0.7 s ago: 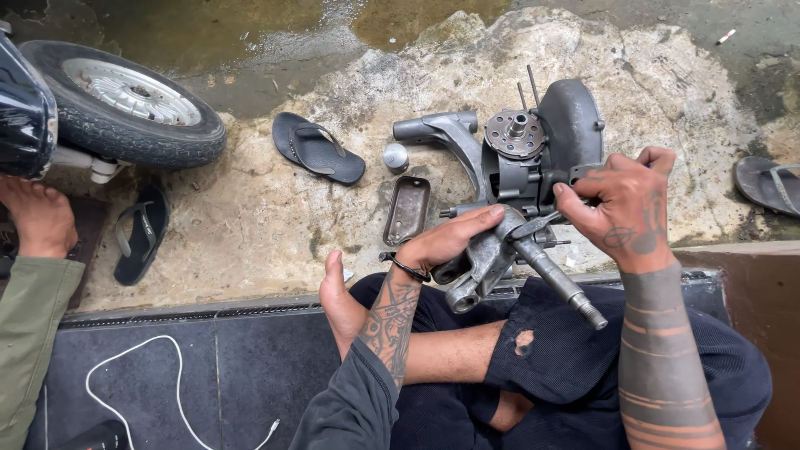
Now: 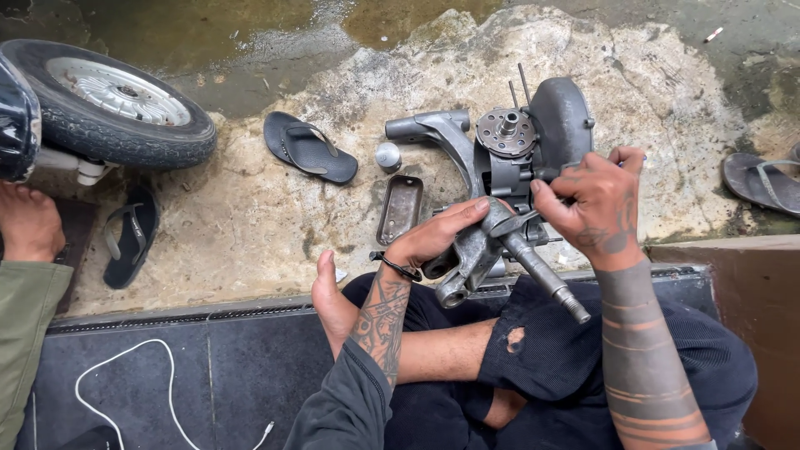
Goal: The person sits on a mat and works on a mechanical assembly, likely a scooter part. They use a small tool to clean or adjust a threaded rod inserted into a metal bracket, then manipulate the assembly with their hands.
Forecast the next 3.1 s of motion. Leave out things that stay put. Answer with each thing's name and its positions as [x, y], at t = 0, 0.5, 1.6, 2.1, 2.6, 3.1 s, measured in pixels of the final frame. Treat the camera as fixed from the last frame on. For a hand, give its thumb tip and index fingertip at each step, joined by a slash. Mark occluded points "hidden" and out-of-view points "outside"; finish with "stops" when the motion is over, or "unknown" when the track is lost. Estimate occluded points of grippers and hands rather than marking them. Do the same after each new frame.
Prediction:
gray metal bracket with threaded rod: [490, 241] [492, 233] [474, 214] [477, 230] [477, 217] [449, 189]
small metal hand tool: [531, 216] [530, 210] [528, 181] [530, 202] [520, 180] [494, 188]
left hand: [507, 201]/[517, 198] [510, 193]/[514, 188] [462, 174]/[487, 171] [475, 198]/[491, 194] [473, 184]/[489, 172] [416, 158]/[446, 149]
right hand: [528, 179]/[561, 215] [528, 177]/[557, 212] [529, 178]/[533, 182] [527, 194]/[534, 197] [531, 167]/[523, 189] [509, 191]/[508, 211]

